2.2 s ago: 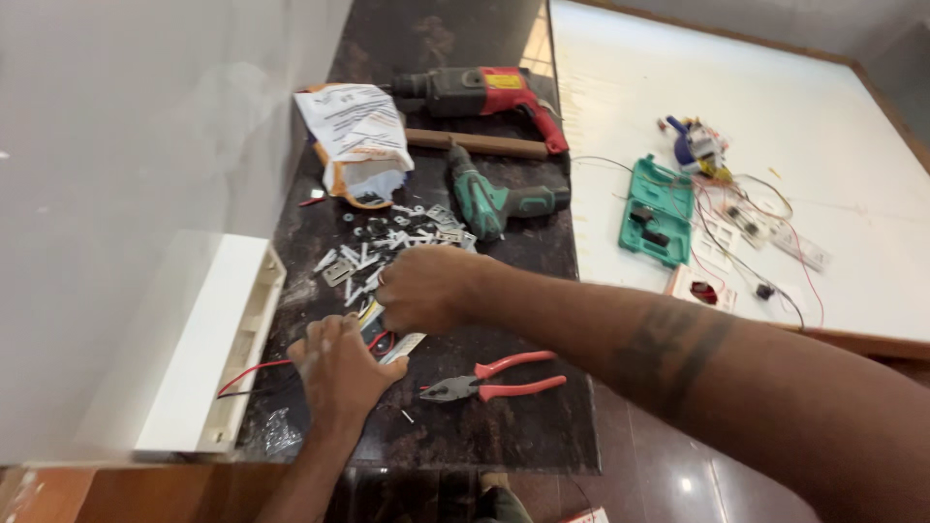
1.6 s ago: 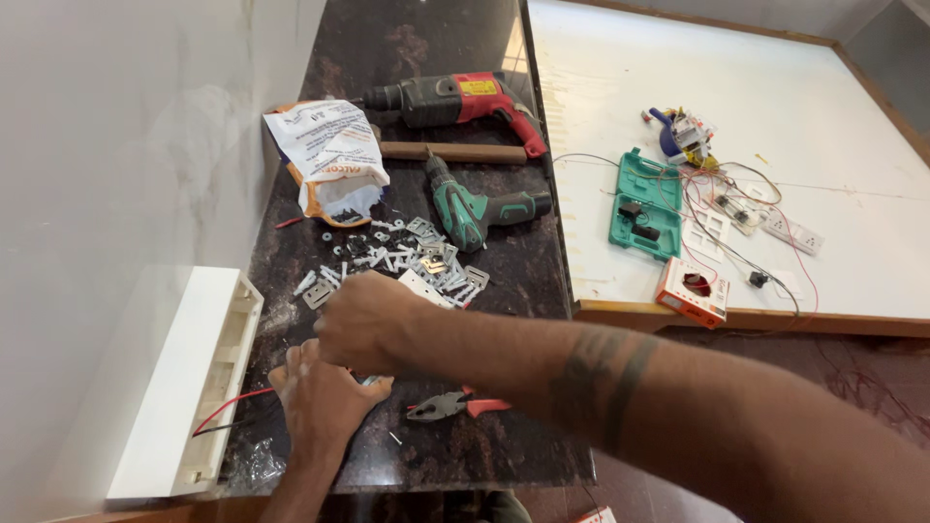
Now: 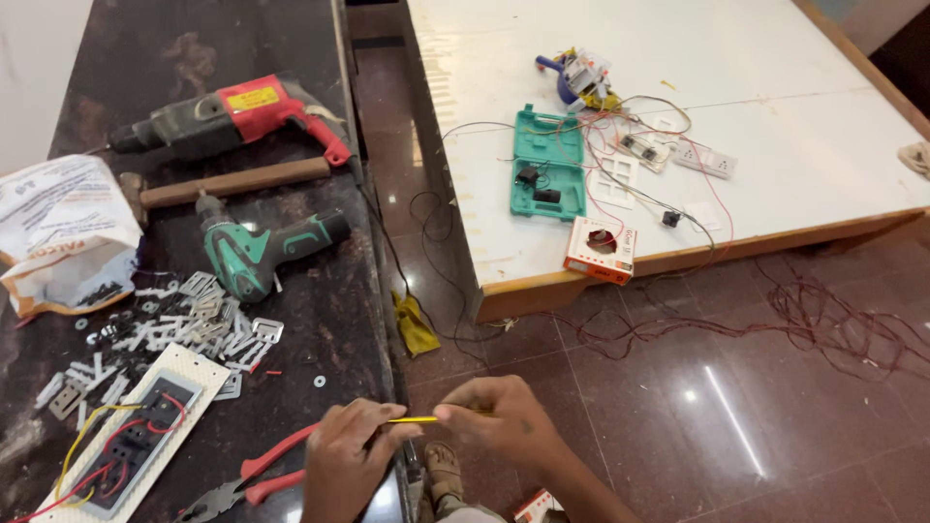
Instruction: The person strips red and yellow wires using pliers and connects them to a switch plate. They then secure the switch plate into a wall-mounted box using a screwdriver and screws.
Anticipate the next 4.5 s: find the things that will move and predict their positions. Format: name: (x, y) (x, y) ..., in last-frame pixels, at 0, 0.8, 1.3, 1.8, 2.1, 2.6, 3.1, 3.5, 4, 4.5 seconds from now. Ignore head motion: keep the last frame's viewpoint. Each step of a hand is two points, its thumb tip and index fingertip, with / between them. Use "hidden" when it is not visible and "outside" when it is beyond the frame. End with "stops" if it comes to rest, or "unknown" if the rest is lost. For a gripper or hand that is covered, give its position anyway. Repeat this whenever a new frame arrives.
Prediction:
yellow screwdriver: (421, 420) (591, 399) (699, 325) (789, 253) (812, 230) (780, 230) (743, 229) (730, 223) (757, 188) (739, 205)
left hand: (415, 426)/(397, 411) (576, 394)/(551, 381) (696, 322)/(666, 323) (768, 258)/(743, 254) (796, 224)/(762, 212) (765, 218)/(766, 229) (746, 228)/(745, 232) (750, 228)/(745, 231) (749, 197)/(738, 200) (697, 200)/(693, 202)

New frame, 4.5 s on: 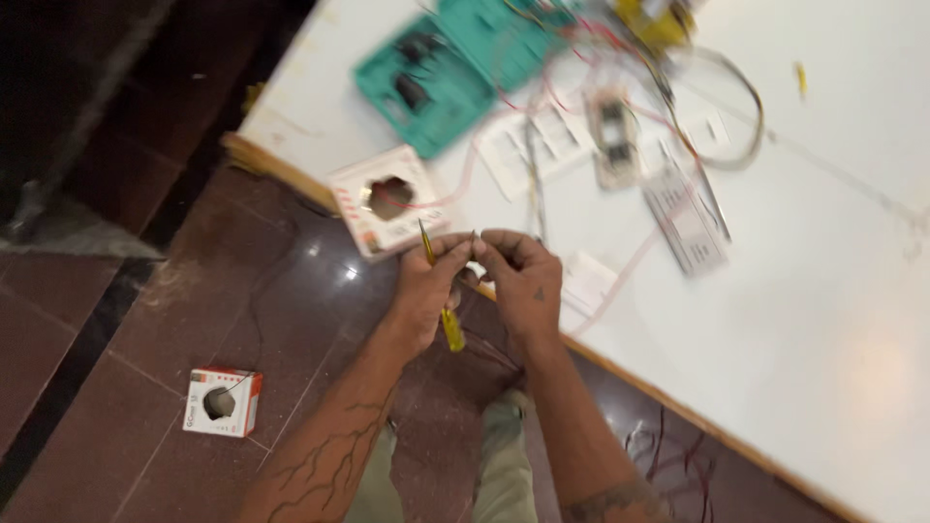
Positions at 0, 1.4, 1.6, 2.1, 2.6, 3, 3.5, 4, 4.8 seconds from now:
yellow screwdriver: (443, 298) outside outside outside outside outside stops
left hand: (468, 244)/(477, 243) outside outside outside outside outside outside outside outside
right hand: (477, 243)/(478, 235) outside outside outside outside outside outside outside outside

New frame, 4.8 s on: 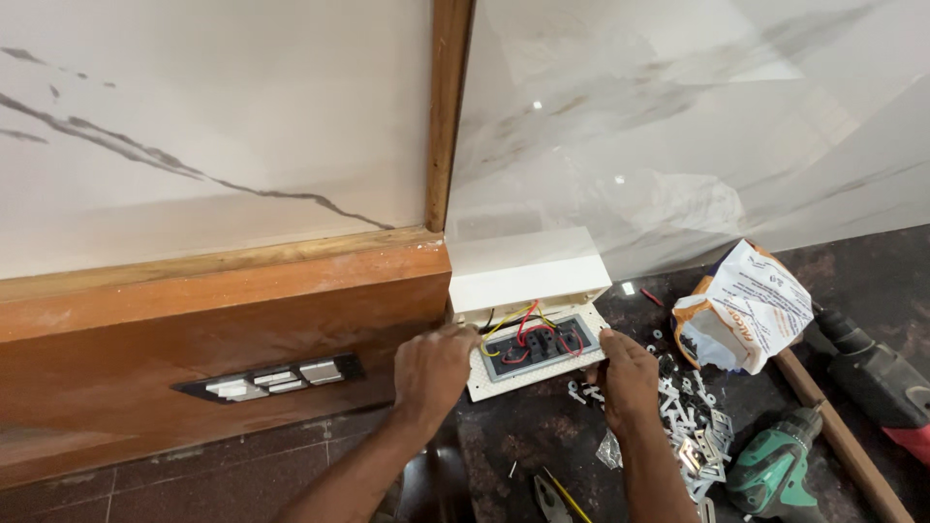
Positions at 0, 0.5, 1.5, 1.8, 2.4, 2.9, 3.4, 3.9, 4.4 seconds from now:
white switch plate with wires: (538, 350) (539, 358) (542, 367) (553, 391) (545, 351) (533, 333) (519, 337) (553, 334) (526, 328)
left hand: (474, 339)/(471, 343) (479, 319)/(460, 338) (480, 316)/(480, 348) (488, 318)/(483, 335) (478, 328)/(482, 321) (463, 345)/(464, 376) (465, 339)/(472, 376) (468, 334)/(478, 370) (469, 324)/(470, 364)
right hand: (605, 333)/(589, 337) (610, 331)/(593, 342) (619, 343)/(598, 343) (631, 358)/(609, 362) (620, 333)/(601, 330) (607, 327)/(591, 326) (532, 333)/(543, 312) (490, 333)/(498, 311) (554, 338)/(554, 325)

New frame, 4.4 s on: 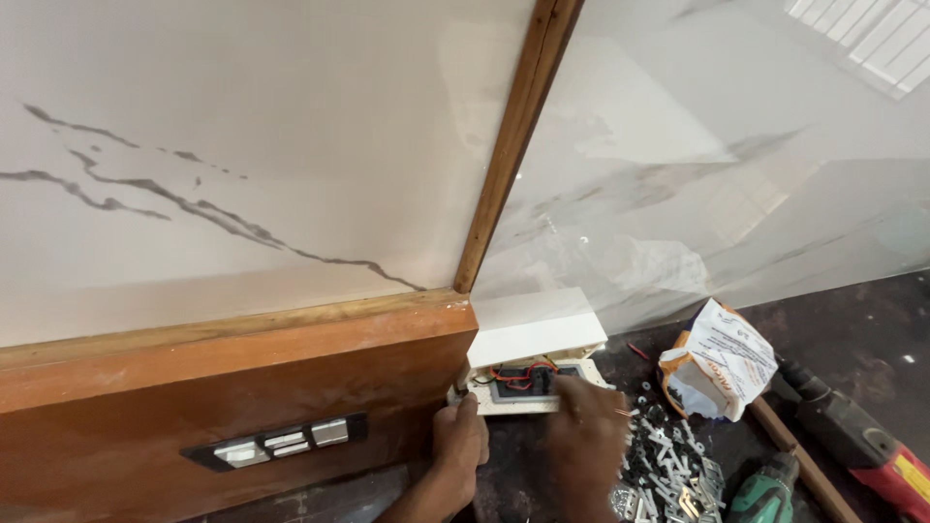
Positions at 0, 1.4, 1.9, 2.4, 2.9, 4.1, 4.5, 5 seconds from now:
white switch plate with wires: (535, 385) (545, 387) (546, 376) (538, 365) (532, 369) (531, 373) stops
left hand: (473, 384)/(476, 423) (484, 402)/(495, 417) (478, 380)/(499, 401) (484, 374)/(497, 404) (485, 366)/(487, 405) (496, 355)/(510, 372) (496, 360)/(508, 368) (494, 363)/(499, 373)
right hand: (556, 394)/(556, 383) (608, 391)/(609, 370) (601, 358)/(601, 347) (589, 349)/(590, 348) (560, 351)/(592, 340) (493, 413)/(497, 399) (503, 410)/(503, 405) (590, 379)/(588, 375)

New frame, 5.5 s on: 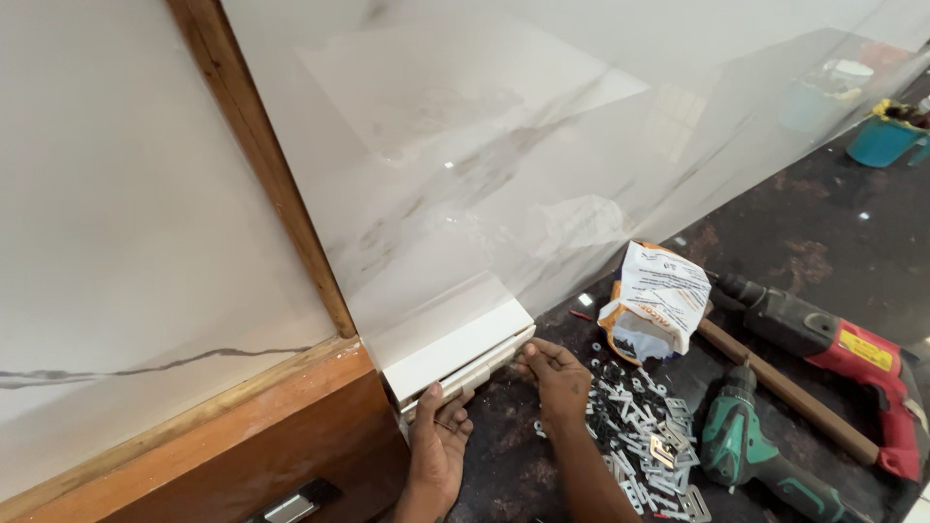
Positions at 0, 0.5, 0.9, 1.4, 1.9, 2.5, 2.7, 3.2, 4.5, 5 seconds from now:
left hand: (436, 385)/(452, 384) (448, 395)/(460, 393) (450, 396)/(461, 395) (445, 389)/(461, 393) (441, 380)/(452, 387) (439, 378)/(452, 385) (440, 377)/(455, 385) (441, 375)/(459, 388) (390, 394)/(458, 383) (390, 395)/(449, 397)
right hand: (529, 346)/(528, 340) (536, 356)/(536, 353) (536, 359)/(536, 356) (533, 354)/(535, 350) (540, 343)/(523, 359) (546, 338)/(528, 354) (542, 339)/(526, 355) (544, 340)/(528, 358) (450, 417)/(445, 407) (437, 420)/(437, 414)

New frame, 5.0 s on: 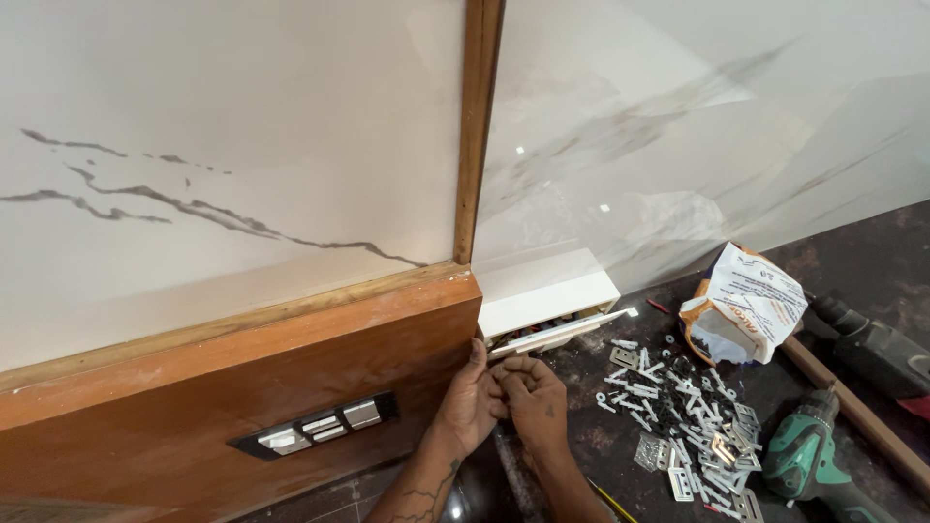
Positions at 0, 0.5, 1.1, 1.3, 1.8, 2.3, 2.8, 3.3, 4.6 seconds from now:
white switch plate with wires: (557, 334) (556, 336) (557, 338) (557, 338) (563, 345) (562, 352) (554, 356) (558, 363) (559, 368)
left hand: (472, 334)/(520, 352) (479, 340)/(510, 339) (481, 350)/(511, 355) (481, 351)/(510, 356) (497, 353)/(514, 366) (502, 364)/(489, 375) (495, 345)/(486, 339) (513, 349)/(505, 333) (485, 338)/(478, 326)
right hand: (503, 371)/(503, 367) (510, 373)/(514, 367) (502, 375)/(514, 377) (504, 377)/(514, 380) (516, 386)/(530, 397) (505, 403)/(527, 405) (512, 396)/(529, 393) (519, 386)/(530, 393) (525, 385)/(536, 397)

